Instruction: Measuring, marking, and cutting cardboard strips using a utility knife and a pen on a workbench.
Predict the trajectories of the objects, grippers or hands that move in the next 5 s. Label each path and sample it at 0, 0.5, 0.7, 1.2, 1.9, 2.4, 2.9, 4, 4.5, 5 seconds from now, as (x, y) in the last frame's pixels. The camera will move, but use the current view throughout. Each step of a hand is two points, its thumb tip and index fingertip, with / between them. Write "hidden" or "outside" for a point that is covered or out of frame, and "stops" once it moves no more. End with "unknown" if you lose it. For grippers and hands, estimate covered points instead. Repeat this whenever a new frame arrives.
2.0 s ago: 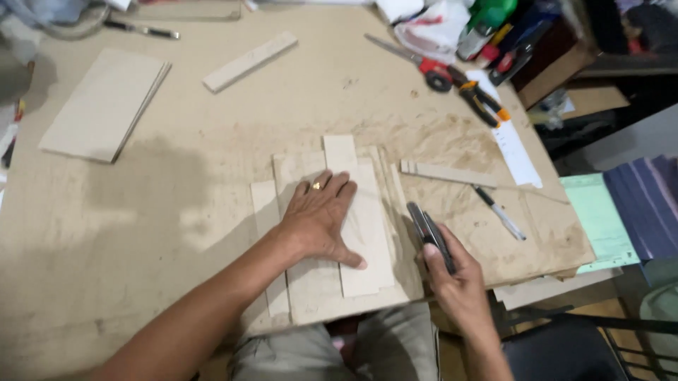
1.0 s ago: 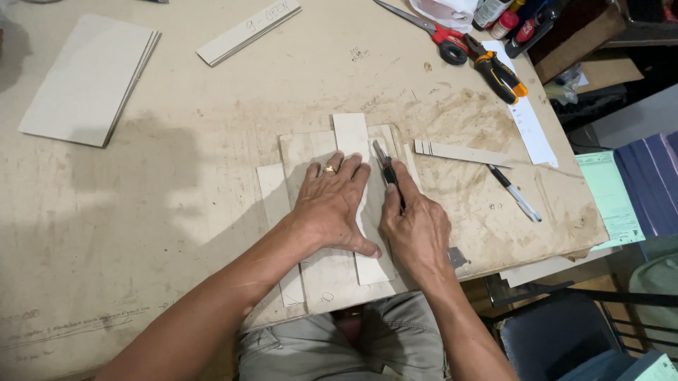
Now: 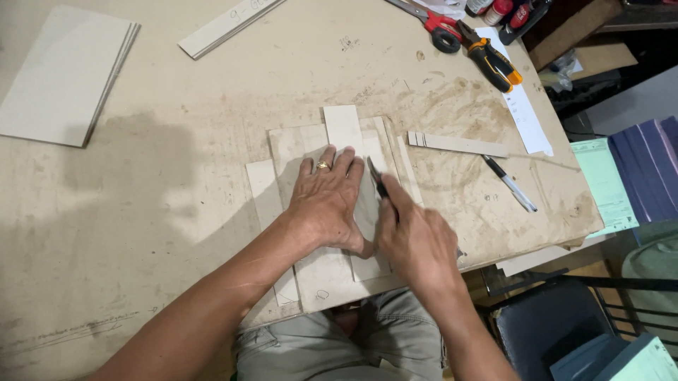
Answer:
black and silver utility knife: (381, 189) (404, 292) (407, 304) (425, 229) (419, 200) (394, 175) (375, 159) (387, 221) (405, 301) (431, 257)
left hand: (359, 252)/(358, 163) (372, 258)/(359, 166) (371, 258)/(360, 165) (371, 258)/(360, 163) (371, 257)/(359, 163) (373, 257)/(357, 163) (372, 256)/(357, 162) (370, 260)/(359, 162) stops
right hand: (385, 203)/(380, 179) (410, 325)/(411, 283) (411, 338)/(414, 298) (424, 248)/(426, 229) (415, 202)/(403, 211) (397, 188)/(397, 162) (379, 171)/(378, 146) (392, 244)/(395, 211) (406, 335)/(411, 291) (432, 286)/(436, 248)

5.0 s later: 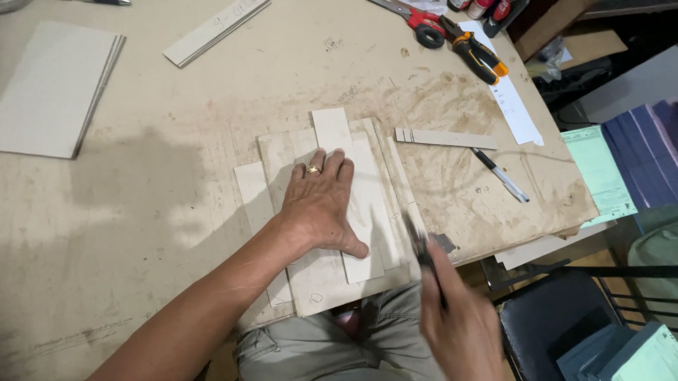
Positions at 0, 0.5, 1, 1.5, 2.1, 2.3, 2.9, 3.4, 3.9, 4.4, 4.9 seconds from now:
black and silver utility knife: (422, 251) (369, 168) (365, 165) (379, 223) (400, 304) (423, 299) (367, 167) (364, 165) (446, 247) (424, 210) (419, 233)
narrow plain cardboard strip: (377, 203) (377, 203) (377, 203) (377, 203) (377, 203) (377, 203) (377, 203) (377, 203) (377, 203) (390, 192) (396, 222)
left hand: (364, 259)/(349, 167) (364, 258)/(348, 164) (363, 258)/(347, 163) (365, 260)/(348, 166) (364, 258)/(349, 168) (366, 258)/(350, 166) (365, 257)/(346, 164) (357, 254)/(347, 164) (363, 258)/(348, 163) (366, 263)/(348, 166) (406, 257)/(397, 234)
right hand: (424, 280)/(427, 241) (374, 181)/(371, 153) (369, 174)/(364, 151) (386, 244)/(385, 212) (404, 335)/(408, 292) (431, 326)/(433, 283) (372, 178)/(370, 152) (367, 179)/(359, 158) (443, 273)/(452, 235) (412, 235)/(434, 206) (418, 260)/(420, 228)

